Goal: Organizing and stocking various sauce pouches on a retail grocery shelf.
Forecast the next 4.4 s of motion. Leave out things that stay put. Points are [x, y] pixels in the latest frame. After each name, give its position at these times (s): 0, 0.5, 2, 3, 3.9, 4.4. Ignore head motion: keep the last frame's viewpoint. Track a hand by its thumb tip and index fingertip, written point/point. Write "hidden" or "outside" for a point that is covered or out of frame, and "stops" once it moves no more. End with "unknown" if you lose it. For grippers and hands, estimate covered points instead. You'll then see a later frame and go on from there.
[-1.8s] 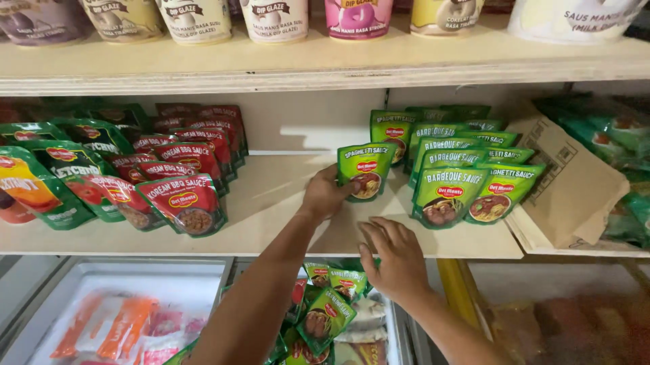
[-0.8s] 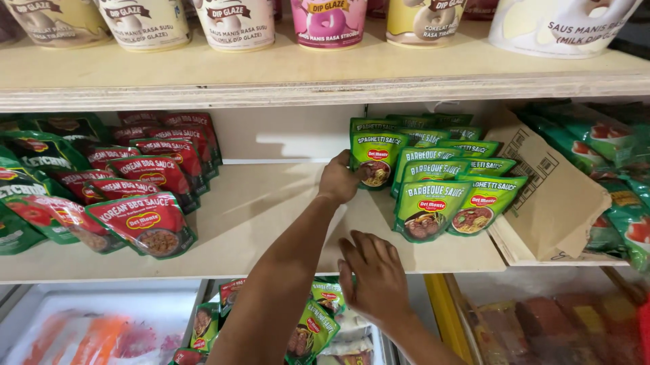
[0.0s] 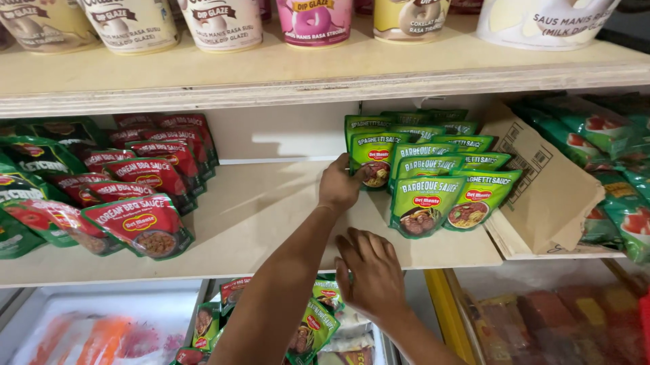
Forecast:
green spaghetti sauce pouch: [376, 160] [349, 156] [365, 154] [374, 165] [380, 156] [378, 153]
left hand: [368, 169]/[358, 161] [343, 165]/[333, 160] [365, 172]/[342, 149] [365, 180]/[355, 166] [368, 178]/[350, 155] [337, 276]/[334, 270]
right hand: [340, 261]/[341, 236] [343, 261]/[342, 236] [344, 259]/[343, 234] [342, 259]/[344, 233] [342, 256]/[343, 230] [335, 292]/[337, 270]

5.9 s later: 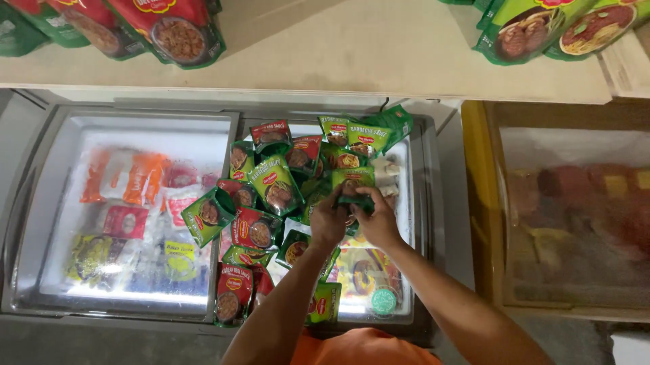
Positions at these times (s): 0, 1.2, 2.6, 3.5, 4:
green barbeque sauce pouch: [353, 189] [367, 228] [362, 228] [377, 203] [410, 37]
left hand: [343, 205]/[341, 182] [374, 232]/[377, 222] [338, 182]/[364, 192] [383, 217]/[385, 213] [438, 48]/[440, 34]
right hand: [356, 205]/[356, 187] [389, 189]/[374, 194] [382, 181]/[367, 190] [422, 152]/[411, 174] [478, 98]/[472, 104]

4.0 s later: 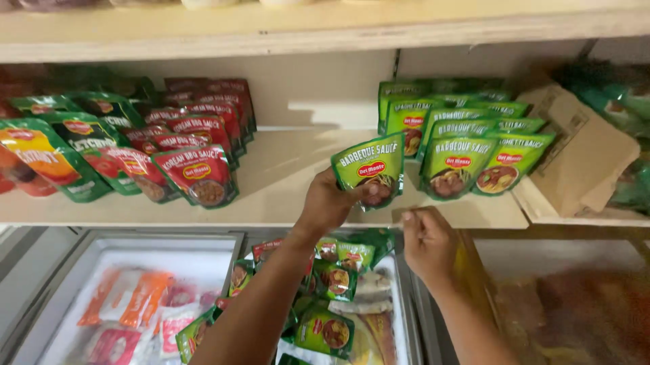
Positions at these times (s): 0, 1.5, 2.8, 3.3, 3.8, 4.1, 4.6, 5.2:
green barbeque sauce pouch: [370, 172] [410, 147] [403, 147] stops
green spaghetti sauce pouch: [325, 331] hidden [330, 313] [333, 315] [339, 318] [341, 314] [345, 313] [340, 308]
left hand: [374, 185]/[376, 176] [400, 169]/[393, 153] [317, 334]/[323, 309] [324, 304]/[308, 289] [332, 310]/[338, 307] [339, 309]/[342, 305] [330, 299]/[346, 304] [341, 307]/[345, 301]
right hand: [410, 213]/[409, 217] [391, 227]/[398, 222] [337, 344]/[338, 302] [347, 327]/[342, 328] [350, 325]/[347, 320] [351, 336]/[349, 314] [363, 320]/[361, 312] [361, 328]/[360, 311]

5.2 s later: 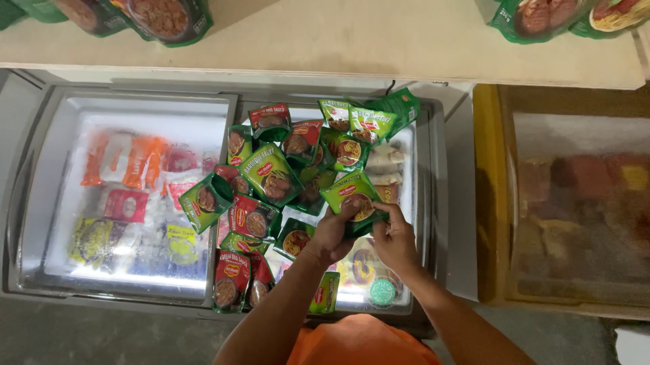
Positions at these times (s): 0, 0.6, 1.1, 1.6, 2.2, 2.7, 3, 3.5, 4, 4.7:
green spaghetti sauce pouch: [354, 202] [357, 200] [364, 195] [350, 200] [379, 222] [374, 227] [379, 220] [424, 65] outside outside
left hand: [354, 200]/[358, 193] [362, 206]/[361, 195] [362, 207]/[371, 194] [351, 207]/[359, 202] [374, 234]/[381, 213] [358, 205]/[364, 208] [369, 211]/[374, 206] [418, 83]/[417, 68] outside [495, 32]/[463, 5]
right hand: [374, 222]/[375, 205] [361, 225]/[385, 185] [356, 223]/[348, 199] [364, 228]/[357, 204] [397, 187]/[381, 192] [389, 194]/[376, 198] [403, 184]/[388, 191] [502, 116]/[499, 88] [445, 124]/[476, 79] [436, 135]/[462, 93]

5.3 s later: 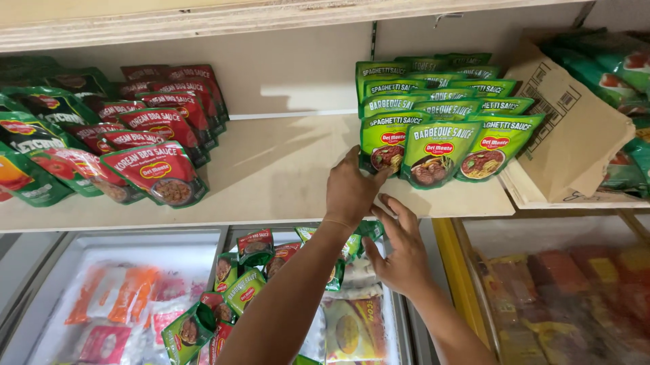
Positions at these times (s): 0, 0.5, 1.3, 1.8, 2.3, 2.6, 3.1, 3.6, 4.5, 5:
green spaghetti sauce pouch: [389, 144] [379, 122] stops
green spaghetti sauce pouch: [273, 342] [273, 342] [295, 329] [312, 318] [331, 317] [332, 314] [343, 295] [339, 281] [376, 164] [380, 156]
left hand: [391, 170]/[364, 154] [330, 262]/[319, 265] [299, 330]/[288, 325] [308, 309]/[323, 311] [335, 331]/[335, 310] [321, 330]/[333, 301] [332, 318]/[333, 287] [341, 294]/[342, 288] [375, 175]/[366, 152] [375, 179]/[345, 144]
right hand: [366, 239]/[371, 206] [349, 277]/[353, 248] [322, 329]/[325, 319] [324, 338]/[323, 321] [339, 323]/[337, 300] [346, 331]/[331, 306] [361, 312]/[346, 293] [361, 299]/[357, 289] [391, 183]/[405, 165] [393, 178]/[406, 171]

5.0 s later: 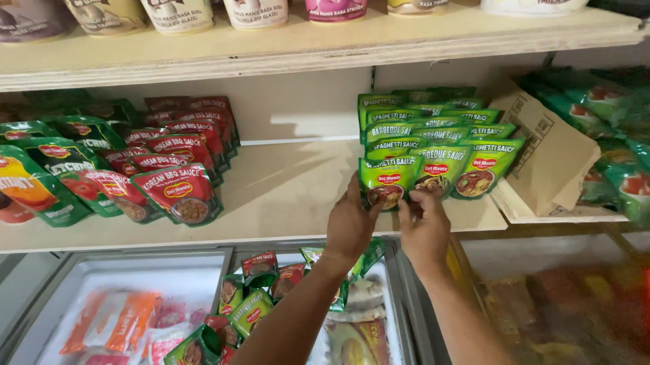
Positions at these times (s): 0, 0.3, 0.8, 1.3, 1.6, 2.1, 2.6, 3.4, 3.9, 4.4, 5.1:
green spaghetti sauce pouch: outside outside outside outside outside outside [310, 352] [283, 311] [269, 313] [251, 303] [247, 297]
left hand: [383, 204]/[355, 171] [382, 206]/[356, 172] [386, 241]/[362, 205] [326, 322]/[325, 330] outside outside [309, 340]/[310, 335] [275, 323]/[286, 302] [275, 334]/[269, 296] [265, 308]/[274, 298] [260, 298]/[269, 295]
right hand: [400, 203]/[412, 196] [399, 203]/[411, 195] [393, 247]/[397, 217] [335, 332]/[337, 312] outside/[322, 355] outside/[323, 361] [322, 349]/[336, 338] [294, 332]/[296, 305] [297, 335]/[291, 313] [303, 330]/[309, 319] [282, 321]/[281, 313]

